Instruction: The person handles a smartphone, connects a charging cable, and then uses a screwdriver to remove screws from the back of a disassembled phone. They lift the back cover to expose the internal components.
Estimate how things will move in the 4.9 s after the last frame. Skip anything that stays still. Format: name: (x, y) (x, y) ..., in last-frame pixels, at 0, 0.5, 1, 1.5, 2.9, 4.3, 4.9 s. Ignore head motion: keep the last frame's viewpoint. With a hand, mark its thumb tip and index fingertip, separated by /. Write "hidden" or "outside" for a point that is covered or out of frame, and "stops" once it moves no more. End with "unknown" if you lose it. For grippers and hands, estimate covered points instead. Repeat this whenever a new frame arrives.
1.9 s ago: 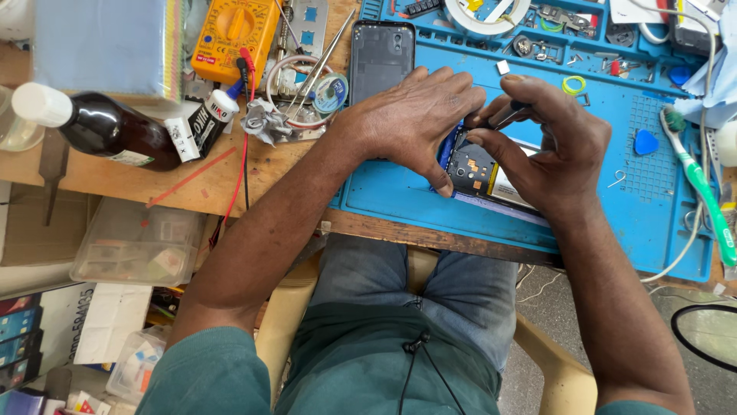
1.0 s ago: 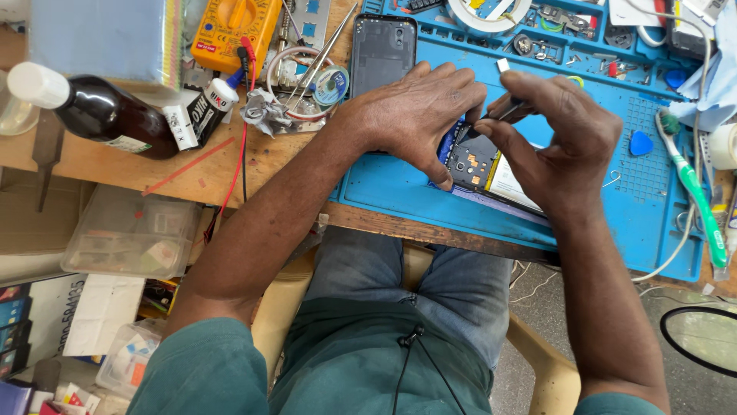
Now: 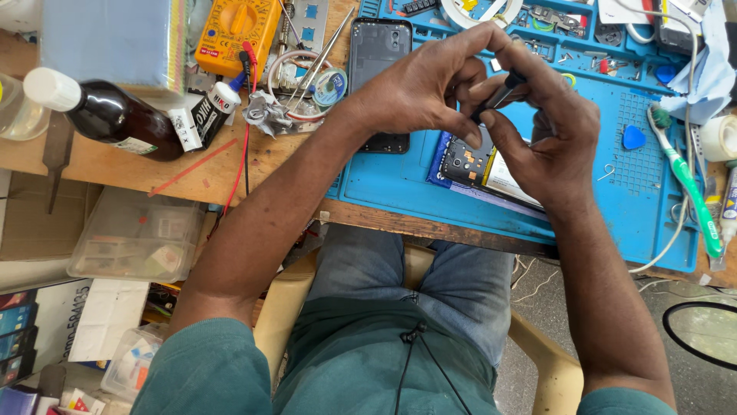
black and silver precision screwdriver: (496, 98) (494, 96) (514, 84) (577, 52) (490, 115) (487, 117) (491, 110)
left hand: (476, 141)/(508, 63) (475, 140)/(511, 61) (451, 140)/(453, 123) (463, 99)/(463, 96) (435, 187)/(474, 112) (438, 184)/(489, 108) (468, 149)/(513, 69)
right hand: (475, 118)/(511, 49) (473, 121)/(514, 49) (492, 107)/(563, 26) (544, 75)/(653, 20) (468, 134)/(499, 79) (470, 133)/(495, 72) (476, 125)/(504, 66)

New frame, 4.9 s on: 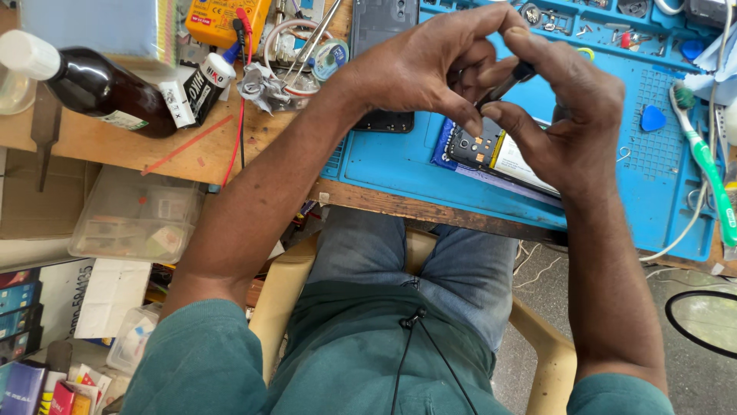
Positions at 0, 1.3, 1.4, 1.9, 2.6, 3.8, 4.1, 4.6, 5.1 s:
black and silver precision screwdriver: (501, 88) (535, 64) (548, 57) (581, 34) (519, 78) (522, 73) (527, 75) stops
left hand: (475, 130)/(526, 44) (454, 122)/(467, 96) (463, 116)/(465, 98) (474, 72)/(482, 71) (443, 164)/(469, 93) (495, 122)/(533, 55) (497, 124)/(537, 51) (499, 117)/(537, 48) (500, 117)/(541, 49)
right hand: (485, 104)/(518, 39) (509, 83)/outside (520, 74)/outside (549, 47)/outside (499, 87)/(539, 26) (494, 101)/(532, 19) (497, 103)/(534, 24) (507, 99)/(551, 18) (507, 102)/(562, 21)

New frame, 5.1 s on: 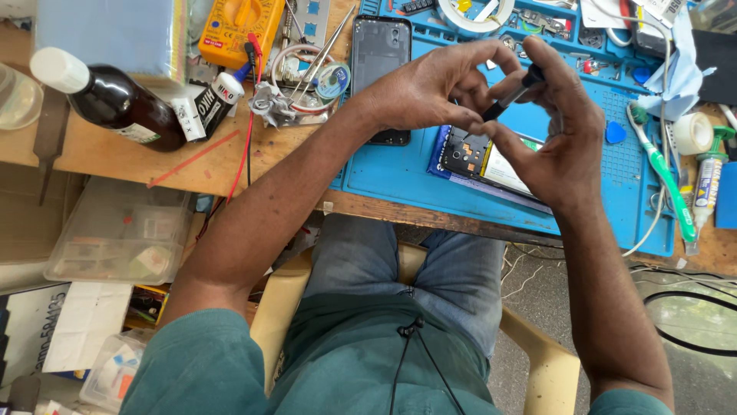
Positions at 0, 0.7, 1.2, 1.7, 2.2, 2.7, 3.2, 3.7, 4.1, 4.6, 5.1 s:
black and silver precision screwdriver: (510, 96) (532, 91) (513, 103) (526, 99) (567, 92) (499, 131) (491, 132) (470, 134) (478, 128) (482, 125) (484, 117)
left hand: (483, 134)/(517, 74) (460, 118)/(467, 107) (456, 136)/(460, 125) (465, 137)/(461, 125) (460, 92)/(463, 90) (451, 152)/(460, 116) (452, 153)/(460, 115) (455, 146)/(475, 108) (453, 154)/(485, 115) (463, 153)/(497, 82) (468, 150)/(497, 74)
right hand: (489, 120)/(534, 50) (509, 108)/(574, 41) (495, 121)/(549, 56) (510, 113)/(586, 55) (544, 109)/(635, 65) (480, 143)/(533, 88) (461, 148)/(509, 103) (457, 147)/(479, 93) (462, 140)/(484, 90) (466, 145)/(493, 86) (469, 133)/(501, 69)

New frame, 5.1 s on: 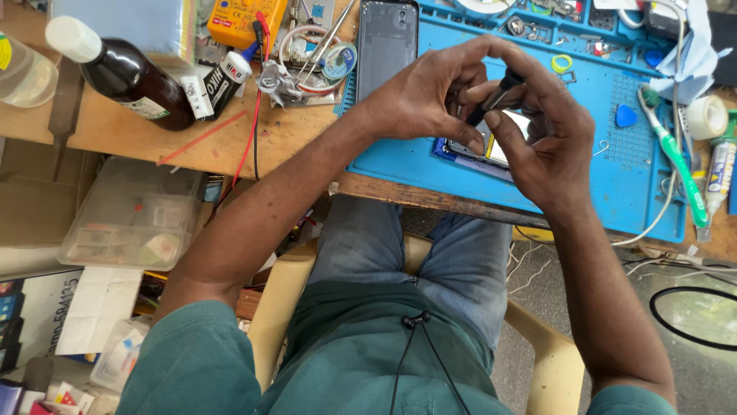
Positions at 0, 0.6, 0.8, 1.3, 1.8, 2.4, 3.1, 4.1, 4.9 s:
black and silver precision screwdriver: (491, 100) (489, 95) (495, 95) (541, 86) (643, 80) (598, 128) (602, 128) (627, 167) (627, 167)
opened smartphone with exposed battery: (500, 136) (500, 136) (500, 136) (500, 136) (500, 136) (500, 136) (500, 136) (501, 138) (537, 72)
small black motherboard cover plate: (466, 144) (466, 144) (466, 144) (466, 144) (466, 144) (467, 134) (452, 138) (407, 69) (415, 72)
left hand: (474, 137)/(505, 59) (470, 143)/(504, 63) (476, 147)/(508, 70) (457, 141)/(461, 122) (462, 77)/(464, 75) (429, 136)/(482, 128) (419, 133)/(466, 139) (392, 37)/(409, 48) (529, 101)/(538, 68)
right hand: (475, 117)/(509, 50) (476, 121)/(517, 53) (468, 125)/(522, 54) (503, 114)/(606, 38) (597, 108)/(716, 55) (580, 146)/(630, 98) (579, 144)/(642, 98) (520, 178)/(544, 114) (508, 125)/(594, 60)

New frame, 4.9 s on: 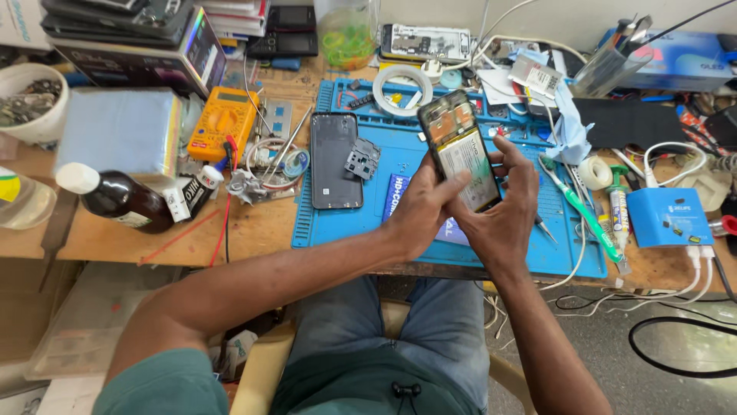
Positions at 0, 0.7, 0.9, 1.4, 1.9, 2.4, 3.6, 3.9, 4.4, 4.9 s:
opened smartphone with exposed battery: (459, 152) (452, 176) (454, 179) (455, 180) (456, 185) (458, 184) (460, 184) stops
left hand: (461, 173)/(464, 146) (453, 174)/(466, 147) (453, 181)/(466, 149) (449, 183)/(463, 148) (457, 190)/(470, 150) (449, 188)/(464, 154) (433, 167)/(461, 152) stops
right hand: (450, 193)/(501, 139) (472, 158)/(471, 116) (475, 165)/(472, 113) (466, 171)/(471, 131) (478, 177)/(477, 124) (475, 186)/(479, 154) (479, 187)/(484, 163) (476, 180)/(489, 149) (482, 183)/(488, 135) (473, 168)/(509, 123)

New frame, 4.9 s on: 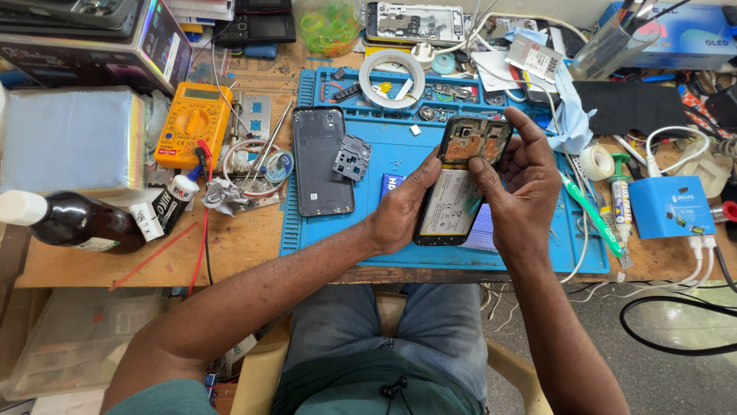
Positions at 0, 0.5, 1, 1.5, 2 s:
right hand: (469, 160)/(506, 111) (468, 163)/(509, 109) (461, 165)/(506, 105) (462, 159)/(508, 105) (454, 156)/(498, 101)

